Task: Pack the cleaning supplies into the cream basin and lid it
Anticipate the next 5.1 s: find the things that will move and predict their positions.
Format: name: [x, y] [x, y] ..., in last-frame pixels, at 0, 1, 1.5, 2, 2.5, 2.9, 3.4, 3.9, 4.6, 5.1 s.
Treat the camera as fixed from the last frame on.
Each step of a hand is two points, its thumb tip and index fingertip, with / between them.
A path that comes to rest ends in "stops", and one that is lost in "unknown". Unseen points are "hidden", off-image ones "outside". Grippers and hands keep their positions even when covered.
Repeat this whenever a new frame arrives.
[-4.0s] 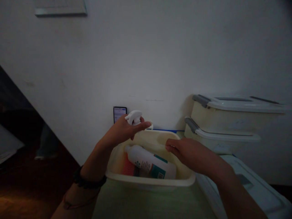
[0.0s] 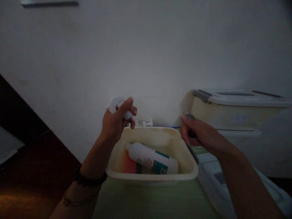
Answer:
white spray trigger head with tube: [120, 106] [119, 106] [120, 106] [120, 106] [127, 111] [145, 117] [195, 107] [195, 107] [191, 124] [201, 131]
left hand: [134, 100]/[132, 111] [129, 97]/[131, 110] [129, 96]/[132, 109] [133, 99]/[131, 112] [148, 113]/[141, 121] [160, 116]/[161, 117] [176, 138]/[174, 111] [169, 131]/[167, 124] [186, 161]/[178, 111] [178, 144]/[175, 118]
right hand: [180, 117]/[188, 145] [175, 120]/[186, 148] [176, 121]/[186, 148] [173, 123]/[184, 149] [181, 113]/[178, 121] [156, 148]/[159, 112] [181, 118]/[176, 115] [191, 113]/[182, 110] [165, 131]/[171, 129] [179, 131]/[179, 139]

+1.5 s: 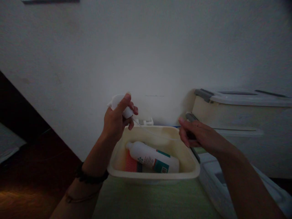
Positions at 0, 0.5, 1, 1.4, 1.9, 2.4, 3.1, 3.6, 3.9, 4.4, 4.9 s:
white spray trigger head with tube: [121, 104] [121, 104] [128, 109] [146, 115] [198, 105] [197, 106] [194, 123] [203, 130] [197, 124] [198, 118] [190, 116]
left hand: [131, 94]/[133, 108] [135, 97]/[132, 110] [149, 111]/[143, 120] [162, 115]/[162, 116] [178, 137]/[176, 110] [171, 130]/[168, 123] [188, 160]/[180, 110] [180, 142]/[176, 117] [182, 138]/[181, 120] [177, 134]/[176, 131] [173, 136]/[170, 131]
right hand: [177, 120]/[187, 147] [174, 122]/[186, 148] [182, 112]/[179, 120] [158, 147]/[161, 111] [184, 117]/[178, 114] [194, 111]/[185, 108] [167, 129]/[173, 128] [182, 129]/[182, 138] [180, 125]/[178, 132] [191, 111]/[190, 122] [180, 112]/[179, 118]

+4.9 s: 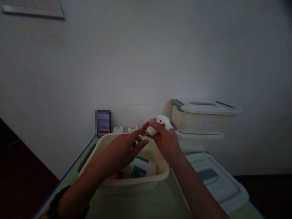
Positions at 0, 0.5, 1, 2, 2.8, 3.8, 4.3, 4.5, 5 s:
white spray trigger head with tube: [161, 124] [150, 133] [141, 133] [110, 123] [114, 148] [133, 150] stops
left hand: [147, 143]/[147, 138] [143, 160]/[149, 121] [142, 149]/[147, 122] [115, 125]/[117, 118] [117, 154]/[121, 148] [129, 153]/[134, 142] [132, 141]/[132, 144] [133, 141]/[132, 145] [125, 132]/[125, 137]
right hand: [151, 121]/[150, 127] [141, 138]/[143, 118] [135, 146]/[138, 117] [163, 127]/[161, 134] [148, 140]/[144, 143] [146, 146]/[139, 144] [141, 154]/[136, 153] [148, 130]/[138, 136] [140, 140]/[139, 125]

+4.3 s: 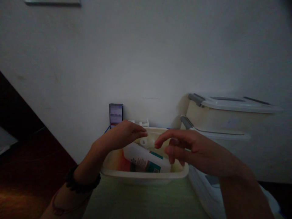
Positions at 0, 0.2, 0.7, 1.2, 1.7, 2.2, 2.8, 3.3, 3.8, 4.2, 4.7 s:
white spray trigger head with tube: [146, 142] [145, 142] [147, 143] [155, 142] [157, 147] [156, 149] [156, 149] [156, 149] [155, 146] [189, 134] [185, 141]
left hand: [148, 135]/[146, 138] [149, 135]/[147, 139] [140, 126]/[139, 130] [139, 117]/[137, 117] [130, 127]/[130, 127] [127, 144]/[131, 149] [125, 138]/[127, 142] [125, 141]/[125, 147] [121, 127]/[125, 128] [131, 128]/[130, 124] [134, 124]/[134, 124]
right hand: [162, 149]/[154, 147] [169, 124]/[156, 130] [157, 134]/[155, 119] [153, 141]/[153, 146] [161, 149]/[154, 144] [159, 149]/[159, 151] [156, 150]/[157, 152] [162, 147]/[156, 148] [160, 143]/[157, 146] [186, 125]/[183, 129] [181, 138]/[180, 142]

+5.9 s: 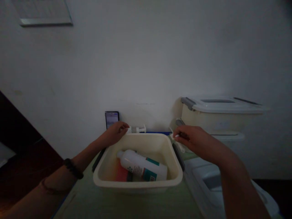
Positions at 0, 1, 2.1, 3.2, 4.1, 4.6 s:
clear pump bottle: [133, 130] [139, 131] [146, 106] [145, 142] [138, 144] [142, 144]
left hand: [127, 129]/[128, 129] [146, 133]/[147, 131] [138, 102]/[132, 94] [133, 129]/[131, 133] [126, 148]/[132, 139] [139, 148]/[140, 131]
right hand: [177, 137]/[174, 140] [178, 146]/[175, 144] [155, 132]/[166, 107] [152, 161]/[149, 137] [139, 160]/[144, 120] [149, 152]/[144, 133]

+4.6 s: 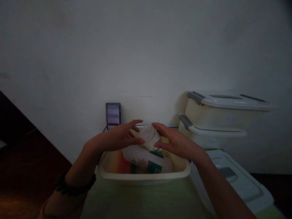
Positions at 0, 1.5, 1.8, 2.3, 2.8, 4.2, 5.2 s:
clear pump bottle: [149, 137] [145, 136] [142, 142] [139, 160] [138, 162] [100, 133] [129, 140]
white bottle with teal label: [147, 160] [147, 160] [147, 160] [147, 160] [147, 160] [146, 147] [167, 138]
left hand: [144, 141]/[144, 124] [142, 142]/[146, 128] [131, 149]/[134, 131] [133, 171]/[138, 152] [140, 172]/[143, 153] [98, 110]/[103, 109] [137, 126]/[137, 125]
right hand: [154, 145]/[149, 126] [157, 145]/[151, 130] [156, 160]/[146, 137] [155, 159]/[151, 154] [153, 146]/[149, 144] [143, 160]/[139, 137] [159, 139]/[163, 123]

